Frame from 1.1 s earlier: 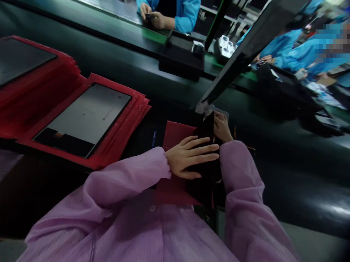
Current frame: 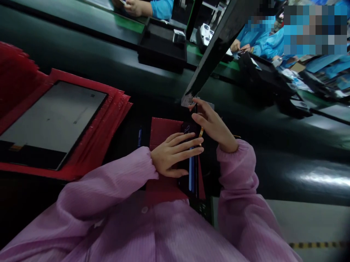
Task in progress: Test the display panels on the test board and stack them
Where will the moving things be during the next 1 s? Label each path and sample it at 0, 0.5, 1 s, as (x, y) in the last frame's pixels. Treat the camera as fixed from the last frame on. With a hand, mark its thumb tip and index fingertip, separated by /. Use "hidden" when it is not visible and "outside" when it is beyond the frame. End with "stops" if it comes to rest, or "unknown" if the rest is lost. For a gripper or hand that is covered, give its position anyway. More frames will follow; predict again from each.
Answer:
left hand: (188, 176)/(204, 150) (175, 150)/(180, 147) (171, 130)/(183, 128)

